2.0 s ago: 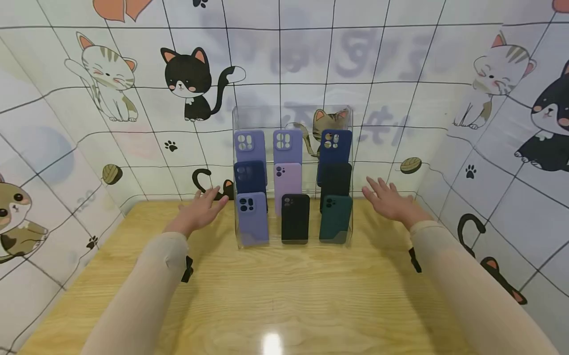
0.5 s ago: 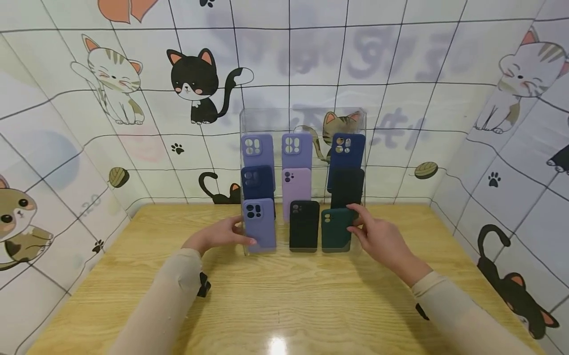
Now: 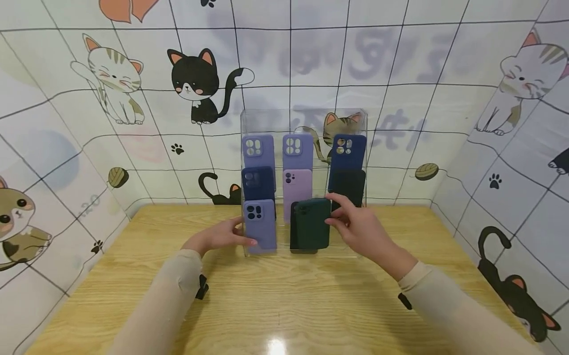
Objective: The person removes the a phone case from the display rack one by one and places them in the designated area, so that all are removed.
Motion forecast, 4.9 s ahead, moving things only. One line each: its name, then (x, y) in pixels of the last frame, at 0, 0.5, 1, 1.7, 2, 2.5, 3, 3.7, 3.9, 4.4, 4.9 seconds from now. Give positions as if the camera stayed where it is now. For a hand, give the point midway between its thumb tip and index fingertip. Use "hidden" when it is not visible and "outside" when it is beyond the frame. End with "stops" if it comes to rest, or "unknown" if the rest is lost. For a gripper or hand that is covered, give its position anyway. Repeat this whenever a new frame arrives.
dark green phone case: (313, 224) (271, 268) (251, 288) (245, 291) stops
right hand: (329, 210) (283, 245) (266, 266) (260, 269) (259, 269) (264, 256) (292, 207) (315, 211) (313, 216) (314, 219) (317, 219)

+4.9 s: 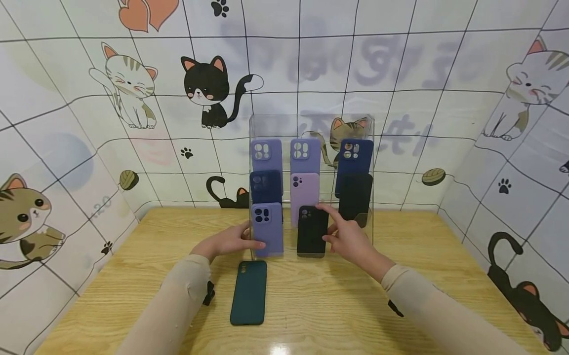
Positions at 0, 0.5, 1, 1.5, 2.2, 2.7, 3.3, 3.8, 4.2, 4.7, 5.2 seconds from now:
black phone case: (312, 231) (310, 224) (301, 231) (291, 255) (285, 285) (283, 290) stops
right hand: (324, 223) (322, 215) (315, 219) (303, 239) (294, 265) (291, 270) (291, 276) (292, 277) (292, 256) (284, 217) (282, 218)

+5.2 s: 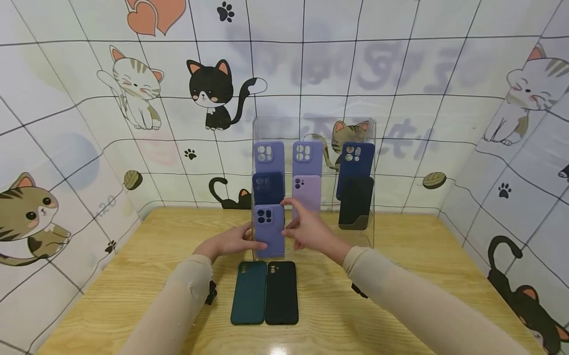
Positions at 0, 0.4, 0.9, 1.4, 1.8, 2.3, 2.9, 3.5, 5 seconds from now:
periwinkle purple phone case: (269, 231) (269, 232) (269, 233) (269, 232) (268, 232) (270, 228) (276, 222) (286, 217) (314, 249)
right hand: (283, 219) (283, 221) (282, 220) (281, 220) (281, 220) (283, 215) (290, 210) (300, 205) (332, 233)

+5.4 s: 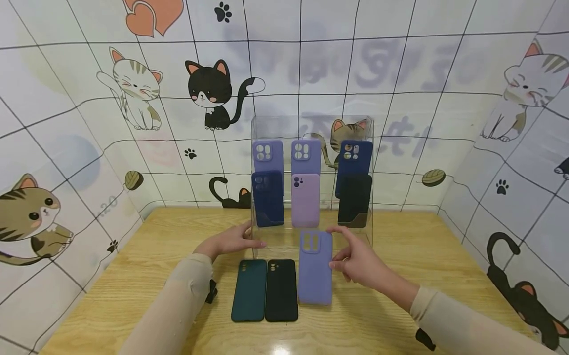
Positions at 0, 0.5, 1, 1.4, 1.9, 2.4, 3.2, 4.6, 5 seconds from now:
periwinkle purple phone case: (316, 268) (315, 283) (315, 291) stops
right hand: (331, 247) (328, 260) (327, 267) (327, 273) (327, 278) (327, 267) (345, 220) (365, 187) (359, 190)

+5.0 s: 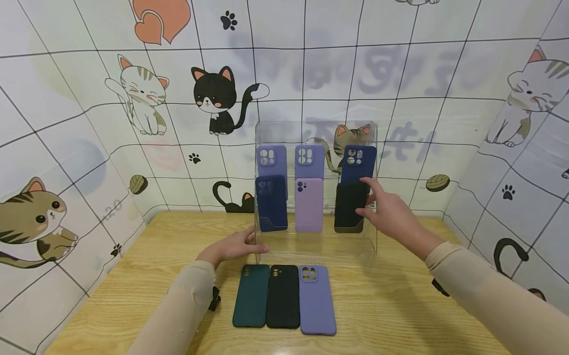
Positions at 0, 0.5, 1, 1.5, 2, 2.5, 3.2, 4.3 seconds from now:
black phone case: (352, 207) (350, 207) (348, 203) (352, 193) (355, 208) (353, 226) (351, 265) (350, 297)
right hand: (363, 194) (363, 196) (364, 190) (372, 181) (375, 194) (371, 210) (366, 248) (361, 279)

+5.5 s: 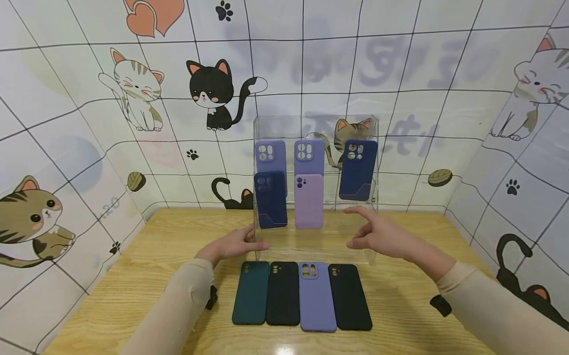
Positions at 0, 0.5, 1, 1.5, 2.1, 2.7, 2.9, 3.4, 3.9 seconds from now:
light pink phone case: (309, 201) (309, 201) (309, 201) (310, 202) (309, 202) (318, 193) (325, 193) (350, 193) (375, 216)
right hand: (347, 227) (330, 191) (319, 192) (323, 189) (323, 189) (335, 180) (342, 178) (368, 178) (391, 200)

